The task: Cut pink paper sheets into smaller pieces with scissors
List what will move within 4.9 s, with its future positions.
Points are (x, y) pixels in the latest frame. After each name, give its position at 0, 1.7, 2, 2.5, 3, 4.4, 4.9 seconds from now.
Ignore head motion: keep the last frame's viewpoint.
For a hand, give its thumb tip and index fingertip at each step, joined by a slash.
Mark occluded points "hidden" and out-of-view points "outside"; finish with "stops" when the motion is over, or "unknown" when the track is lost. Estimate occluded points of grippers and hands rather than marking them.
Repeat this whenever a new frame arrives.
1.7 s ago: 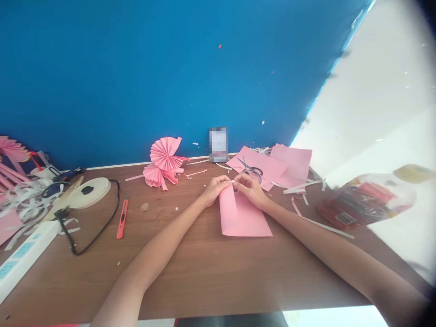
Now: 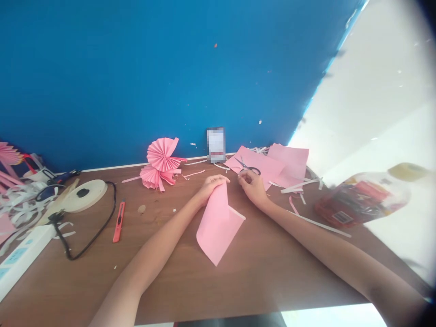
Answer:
right hand: (241, 177)/(240, 178) (237, 180)/(230, 178) (238, 181)/(233, 172) (236, 179)/(235, 182) (237, 182)/(233, 182) (234, 187)/(225, 175) (229, 189)/(231, 191)

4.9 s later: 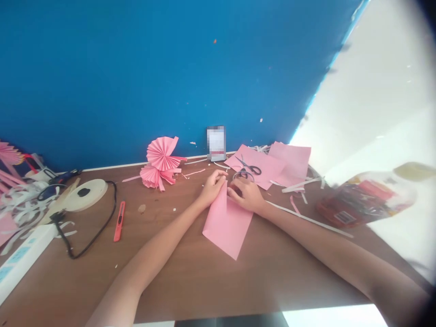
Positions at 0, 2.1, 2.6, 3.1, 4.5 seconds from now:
pink paper sheet with a white taped edge: (228, 223) (219, 204) (223, 190) (226, 185) (226, 187)
left hand: (227, 178)/(228, 177) (204, 166)/(216, 169) unknown
right hand: (230, 189)/(232, 191) (242, 174)/(242, 176) (252, 170)/(251, 171) stops

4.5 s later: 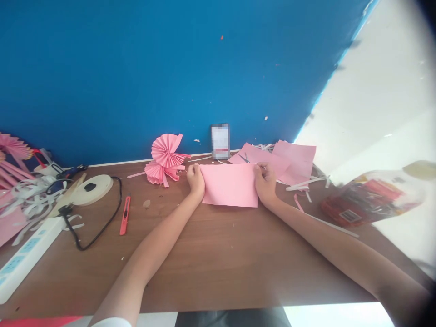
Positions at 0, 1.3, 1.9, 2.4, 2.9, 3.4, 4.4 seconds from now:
left hand: (196, 164)/(199, 170) (214, 175)/(218, 176) (215, 175)/(214, 175) (211, 172)/(212, 175) (201, 170)/(202, 165) (199, 169)/(202, 163) (237, 189)/(240, 184)
right hand: (258, 167)/(257, 168) (260, 166)/(260, 168) (260, 166)/(259, 168) (259, 167)/(258, 168) (259, 166)/(258, 167) (258, 167)/(257, 168) (241, 196)/(240, 174)

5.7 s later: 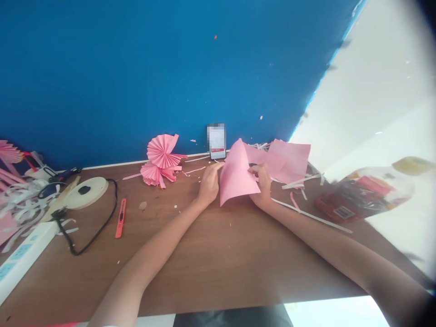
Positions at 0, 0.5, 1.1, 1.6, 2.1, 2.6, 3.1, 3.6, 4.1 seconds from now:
pink paper sheet with a white taped edge: (236, 174) (241, 200) (236, 195) (235, 191) (220, 174) (229, 186) (226, 183) (223, 172) (232, 179)
left hand: (217, 173)/(225, 165) (216, 169)/(222, 172) (209, 163)/(224, 175) (220, 172)/(219, 172) (201, 165)/(201, 163) (220, 176)/(217, 166) (217, 175)/(221, 167) (204, 166)/(207, 162) (215, 176)/(218, 169)

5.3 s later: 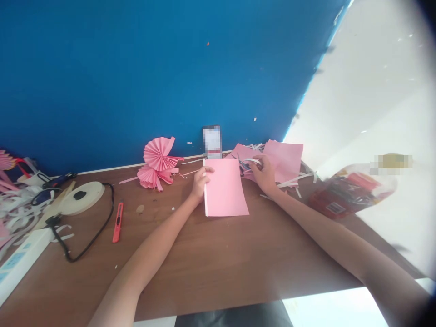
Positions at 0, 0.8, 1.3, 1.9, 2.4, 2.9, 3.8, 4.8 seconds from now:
strip of white tape: (253, 161) (255, 162) (258, 160) (256, 170) (256, 165) (252, 164) (239, 176) (236, 162)
left hand: (209, 182)/(213, 173) (213, 174)/(218, 178) (210, 180)/(213, 172) (209, 172)/(211, 182) (215, 176)/(211, 182) (211, 175)/(213, 176) (230, 191)/(235, 184) (227, 187)/(236, 176)
right hand: (252, 163)/(253, 159) (256, 163)/(251, 160) (260, 163)/(255, 158) (256, 159)/(252, 163) (252, 168)/(252, 153) (256, 163)/(252, 156) (244, 173)/(235, 166) (258, 162)/(250, 160)

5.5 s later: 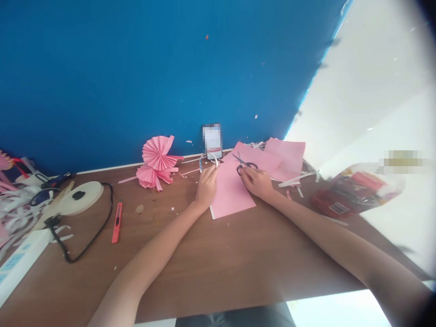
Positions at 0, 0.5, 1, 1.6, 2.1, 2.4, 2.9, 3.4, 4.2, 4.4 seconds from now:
pink paper sheet with a white taped edge: (229, 192) (229, 192) (230, 191) (225, 198) (231, 204) stops
strip of white tape: (214, 158) (216, 164) (233, 171) (240, 159) (241, 160) (242, 159) (227, 171) (228, 170) (230, 174) (231, 177)
left hand: (215, 177)/(223, 165) (224, 183)/(233, 181) (219, 179)/(223, 177) (223, 185)/(224, 181) (225, 186)/(224, 183) (223, 184)/(220, 182) (221, 178)/(223, 175) (223, 176)/(224, 178) (215, 169)/(215, 172) (215, 171)/(214, 174)
right hand: (245, 171)/(243, 172) (246, 171)/(243, 155) (246, 171)/(238, 167) (245, 168)/(244, 171) (244, 170)/(242, 170) (240, 172)/(240, 172) (228, 184)/(234, 184) (230, 180)/(233, 180) (235, 173)/(232, 172) (235, 177)/(234, 178)

